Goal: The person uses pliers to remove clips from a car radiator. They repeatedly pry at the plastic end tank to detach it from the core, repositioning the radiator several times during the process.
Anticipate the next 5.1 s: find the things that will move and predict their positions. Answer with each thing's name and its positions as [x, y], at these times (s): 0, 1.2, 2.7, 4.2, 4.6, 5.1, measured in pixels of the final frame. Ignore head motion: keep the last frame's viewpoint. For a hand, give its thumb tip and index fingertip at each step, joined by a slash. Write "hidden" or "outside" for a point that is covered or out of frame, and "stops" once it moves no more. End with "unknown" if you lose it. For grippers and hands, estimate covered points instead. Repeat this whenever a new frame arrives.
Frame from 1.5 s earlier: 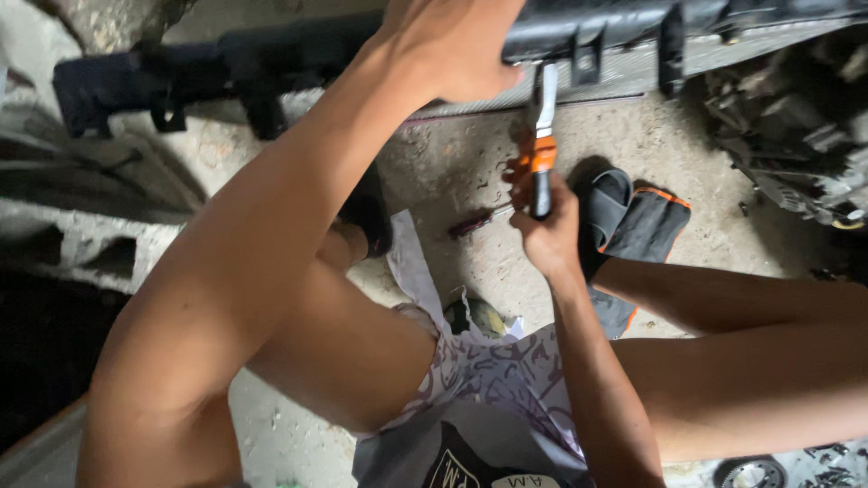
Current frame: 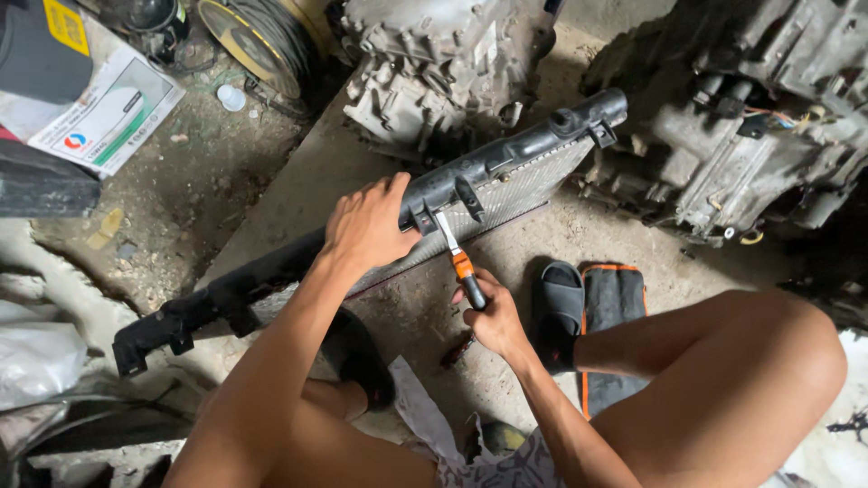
orange and black handled pliers: [461, 263] [465, 264] [442, 270] [443, 272] stops
right hand: [472, 319]/[461, 302] [483, 313]/[473, 293] [460, 311]/[451, 291] [467, 320]/[456, 279] [463, 316]/[458, 284] [452, 320]/[454, 296]

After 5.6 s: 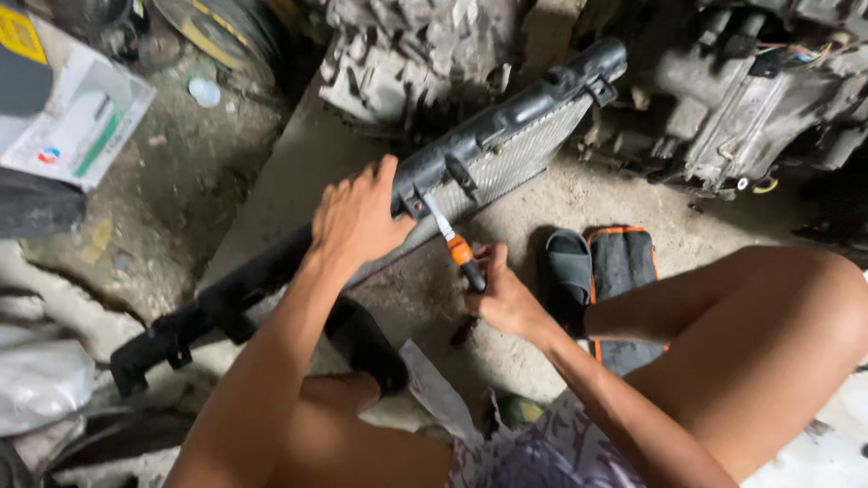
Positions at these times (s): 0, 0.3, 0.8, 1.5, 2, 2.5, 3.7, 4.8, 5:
car radiator with black plastic tank: [396, 201] [391, 199] [380, 206] [395, 212] [396, 212] [384, 216] [376, 214] [380, 212] [387, 210]
orange and black handled pliers: [460, 249] [470, 263] [480, 245] [488, 237] [487, 240] [485, 241] [477, 262] [469, 268] [466, 267]
left hand: [412, 220]/[388, 166] [414, 216]/[389, 168] [421, 213]/[393, 161] [436, 206]/[433, 139] [437, 215]/[428, 145] [427, 212]/[418, 147] [409, 226]/[390, 176] [408, 225]/[387, 184] [407, 226]/[388, 183]
right hand: [470, 297]/[472, 261] [482, 309]/[473, 298] [487, 285]/[474, 279] [492, 284]/[481, 271] [491, 284]/[472, 238] [487, 293]/[472, 273] [484, 314]/[461, 274] [471, 306]/[457, 273] [469, 305]/[462, 274]

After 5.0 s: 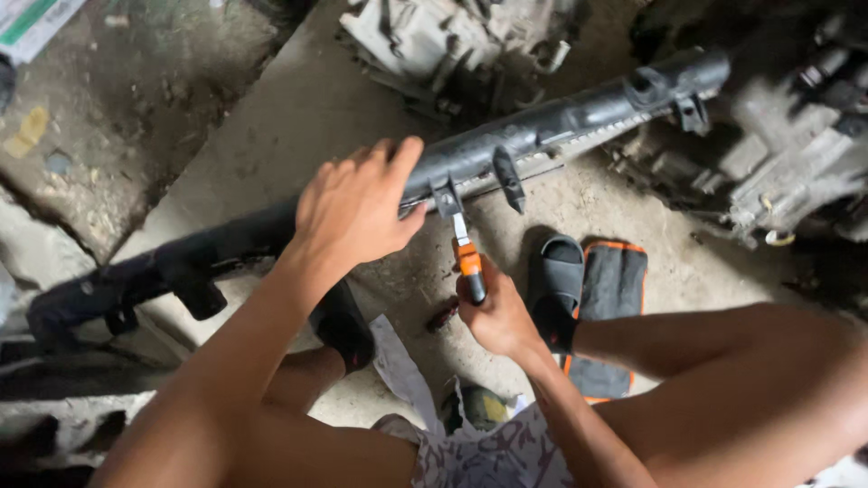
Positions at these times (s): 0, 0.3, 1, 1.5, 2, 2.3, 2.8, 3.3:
car radiator with black plastic tank: [404, 187] [408, 185] [410, 182] [412, 182] [411, 182] [411, 181] [412, 181] [351, 221]
orange and black handled pliers: [468, 259] [471, 256] [476, 250] [472, 251] [469, 252] [467, 251] [477, 244] [522, 334]
left hand: [420, 207]/[407, 152] [419, 205]/[405, 144] [419, 203]/[398, 149] [419, 204]/[398, 150] [419, 201]/[398, 146] [418, 201]/[399, 144] [427, 197]/[408, 133] [482, 300]/[490, 274]
right hand: [464, 301]/[462, 266] [475, 312]/[463, 268] [476, 301]/[464, 276] [471, 302]/[480, 257] [455, 318]/[459, 279] [461, 323]/[455, 284] [478, 319]/[480, 257] [541, 359]/[518, 327]

